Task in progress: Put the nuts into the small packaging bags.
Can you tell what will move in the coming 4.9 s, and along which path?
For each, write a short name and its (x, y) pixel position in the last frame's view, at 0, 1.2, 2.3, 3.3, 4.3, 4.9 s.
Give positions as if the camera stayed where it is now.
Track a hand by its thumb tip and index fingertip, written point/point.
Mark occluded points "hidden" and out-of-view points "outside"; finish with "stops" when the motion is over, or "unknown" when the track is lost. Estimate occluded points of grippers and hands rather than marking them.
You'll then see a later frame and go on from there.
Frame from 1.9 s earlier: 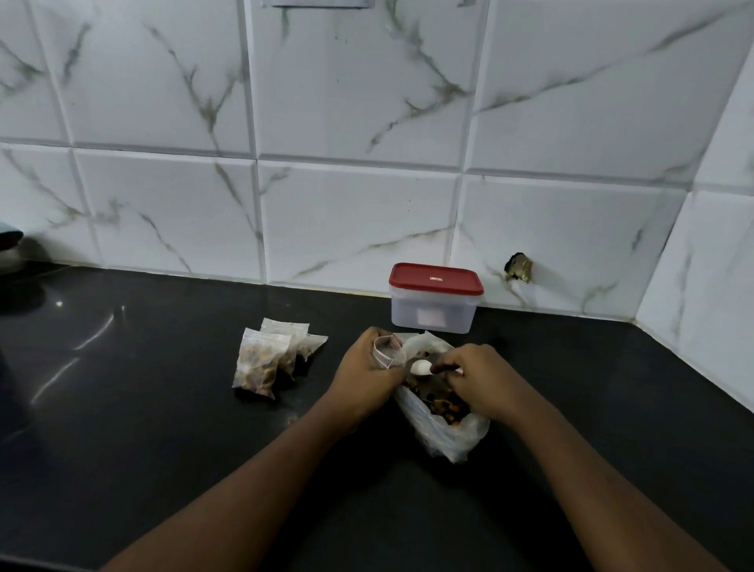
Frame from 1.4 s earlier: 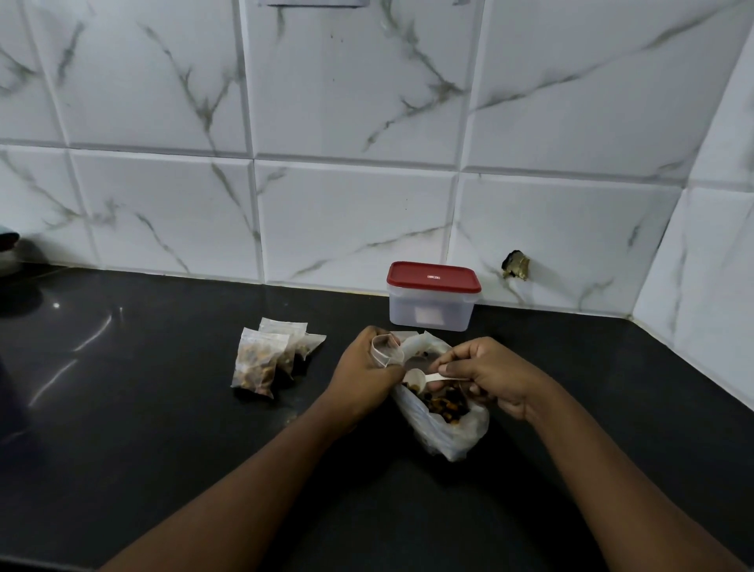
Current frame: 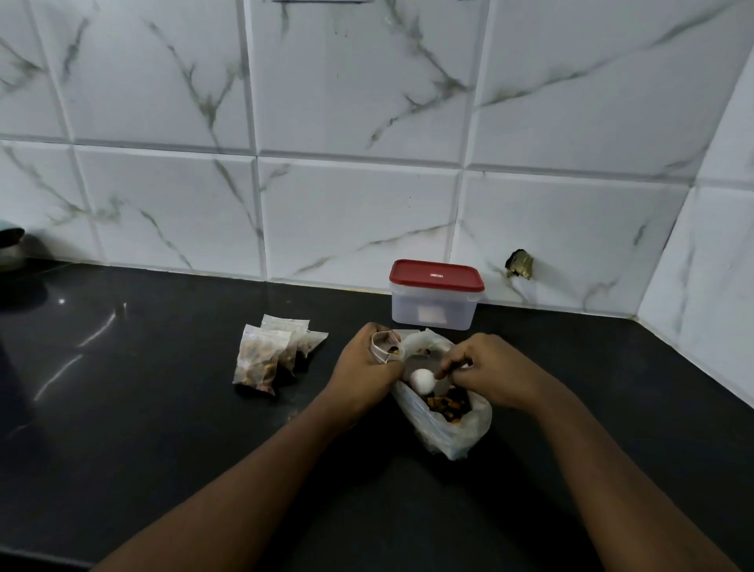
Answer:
small white plastic spoon: (429, 379) (445, 372) (438, 338) (455, 364) (491, 376) (491, 376)
small clear zip bag with nuts: (386, 349) (382, 345) (384, 346) (376, 361) (375, 362) (362, 375)
left hand: (398, 370)/(398, 347) (399, 361)/(397, 345) (406, 362)/(400, 344) (365, 311)/(393, 341) (351, 300)/(387, 340) (280, 268)/(336, 299)
right hand: (453, 376)/(431, 375) (457, 373)/(445, 372) (457, 339)/(444, 339) (473, 358)/(463, 362) (435, 326)/(446, 339) (377, 372)/(376, 373)

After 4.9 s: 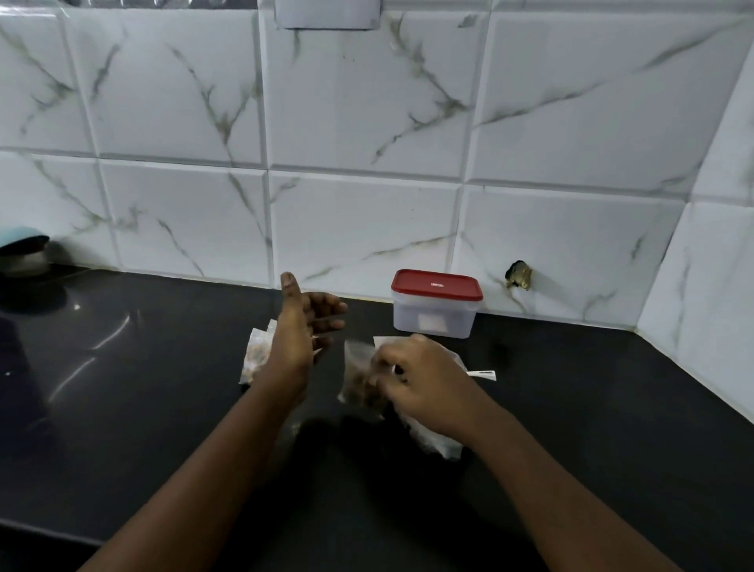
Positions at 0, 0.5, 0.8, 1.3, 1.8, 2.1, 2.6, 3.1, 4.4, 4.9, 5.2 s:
small clear zip bag with nuts: (360, 376) (359, 378) (365, 395) (364, 374) (365, 376) (368, 377) (365, 381) (365, 385) (370, 391) stops
left hand: (286, 275)/(338, 305) (302, 316)/(350, 342) (319, 321)/(363, 361) (355, 351)/(359, 350) (357, 351)/(363, 352) (361, 351)/(367, 352) (362, 354)/(368, 354) (358, 354)/(360, 363) (366, 360)/(367, 369) (366, 362)/(371, 363) (369, 368)/(372, 370)
right hand: (375, 373)/(374, 375) (373, 370)/(375, 373) (378, 380)/(377, 384) (385, 352)/(388, 343) (393, 351)/(391, 355) (390, 349)/(386, 356) (382, 351)/(379, 359) (380, 357)/(378, 362) (378, 358)/(379, 369) (378, 358)/(378, 361) (378, 368)/(375, 375)

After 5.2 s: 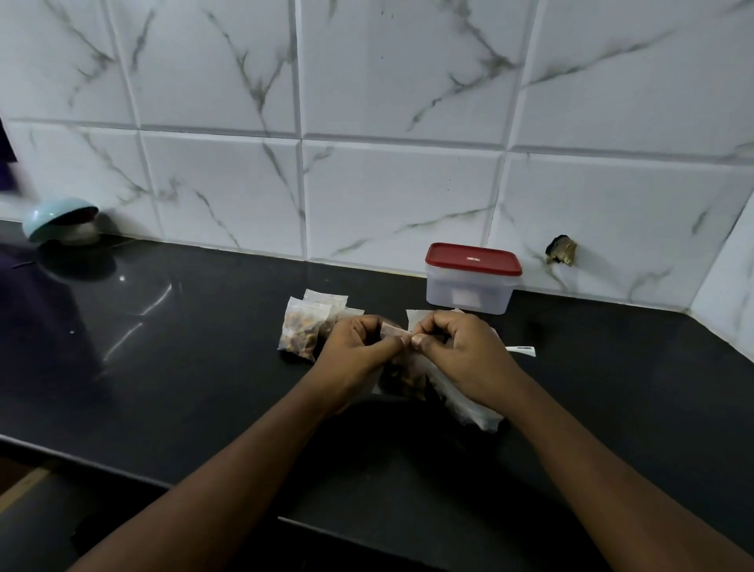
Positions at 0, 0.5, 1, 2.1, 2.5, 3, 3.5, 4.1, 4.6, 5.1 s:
small clear zip bag with nuts: (403, 361) (398, 359) (402, 354) (288, 342) stops
small clear zip bag: (416, 316) (416, 316) (416, 316) (416, 316) (416, 316) (415, 314) (443, 272) (452, 273) stops
left hand: (406, 338)/(408, 340) (400, 338)/(402, 340) (388, 330)/(390, 333) (284, 296)/(279, 288) (413, 326)/(422, 306) (399, 322)/(403, 309) (429, 281)/(428, 262) (448, 289)/(440, 264) (451, 294)/(446, 278) (448, 292)/(448, 278)
right hand: (415, 338)/(412, 345) (412, 336)/(416, 343) (430, 332)/(435, 341) (448, 323)/(445, 332) (448, 322)/(445, 331) (447, 323)/(445, 332) (447, 304)/(450, 283) (461, 295)/(456, 278) (472, 296)/(463, 284) (465, 307)/(455, 293)

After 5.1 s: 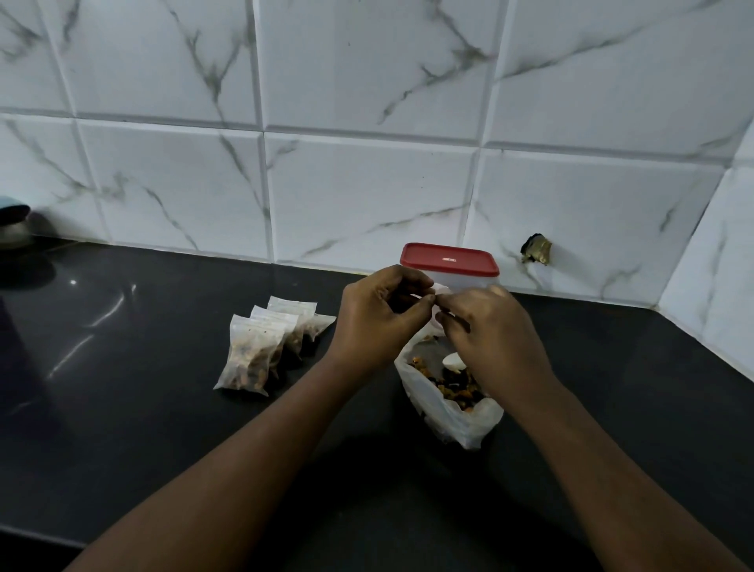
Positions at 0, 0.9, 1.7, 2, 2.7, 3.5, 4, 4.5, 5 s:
small white plastic spoon: (455, 362) (455, 362) (455, 362) (455, 362) (455, 362) (455, 362) (469, 358) (448, 375) (453, 349)
small clear zip bag: (437, 297) (418, 301) (420, 294) (425, 289) (443, 279) (429, 328) (391, 318) (375, 318) (380, 322)
left hand: (426, 299)/(426, 283) (390, 287)/(387, 275) (393, 292)/(381, 275) (393, 298)/(381, 276) (395, 301)/(395, 291) (453, 345)/(451, 293) (420, 333)/(395, 314) (395, 332)/(383, 315) (402, 334)/(390, 318)
right hand: (444, 314)/(433, 299) (438, 318)/(443, 297) (442, 312)/(452, 282) (446, 306)/(457, 279) (462, 291)/(472, 270) (424, 326)/(422, 311) (481, 362)/(492, 361) (458, 361)/(440, 357) (466, 342)/(457, 347)

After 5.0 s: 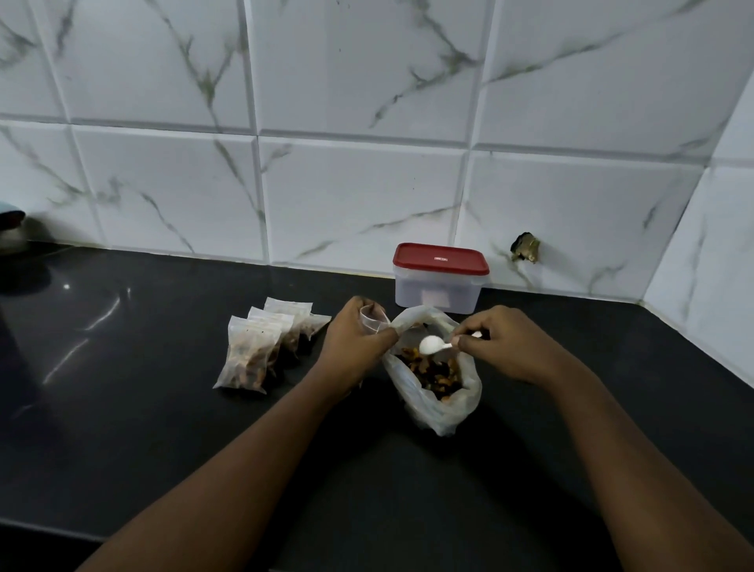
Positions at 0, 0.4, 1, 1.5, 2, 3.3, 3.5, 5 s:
small white plastic spoon: (441, 344) (435, 349) (458, 356) (440, 347) (440, 351) (435, 355) (441, 350) (431, 324)
small clear zip bag: (373, 321) (380, 325) (381, 325) (381, 322) (377, 327) (378, 327) (381, 328) (384, 331)
left hand: (395, 331)/(384, 316) (401, 335)/(390, 320) (399, 333)/(391, 318) (400, 333)/(390, 317) (397, 335)/(387, 320) (401, 335)/(390, 320) (408, 339)/(396, 321) (404, 348)/(398, 324)
right hand: (457, 339)/(448, 343) (440, 338)/(440, 348) (455, 340)/(461, 352) (443, 339)/(442, 347) (447, 337)/(444, 344) (447, 341)/(452, 359) (455, 341)/(452, 353) (446, 323)/(441, 333)

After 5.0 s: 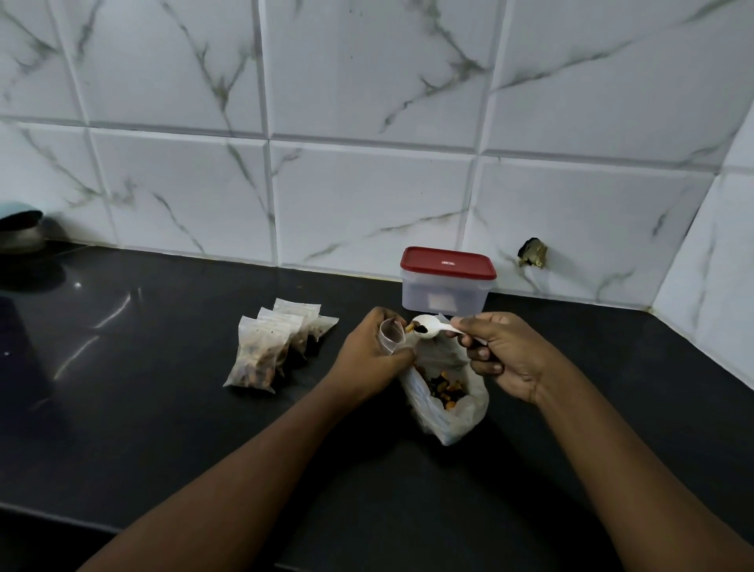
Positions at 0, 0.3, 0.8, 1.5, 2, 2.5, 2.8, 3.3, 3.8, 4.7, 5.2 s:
small white plastic spoon: (438, 327) (409, 330) (443, 329) (448, 352) (439, 362) (440, 323) (407, 332) (439, 319) (445, 352) (445, 357) (405, 336)
right hand: (453, 326)/(447, 337) (428, 326)/(421, 329) (460, 328)/(453, 324) (458, 346)/(456, 347) (447, 348)/(459, 367) (459, 321)/(455, 329) (425, 334)/(417, 330) (457, 324)/(450, 315) (464, 350)/(451, 348) (462, 352)/(458, 357) (427, 344)/(415, 333)

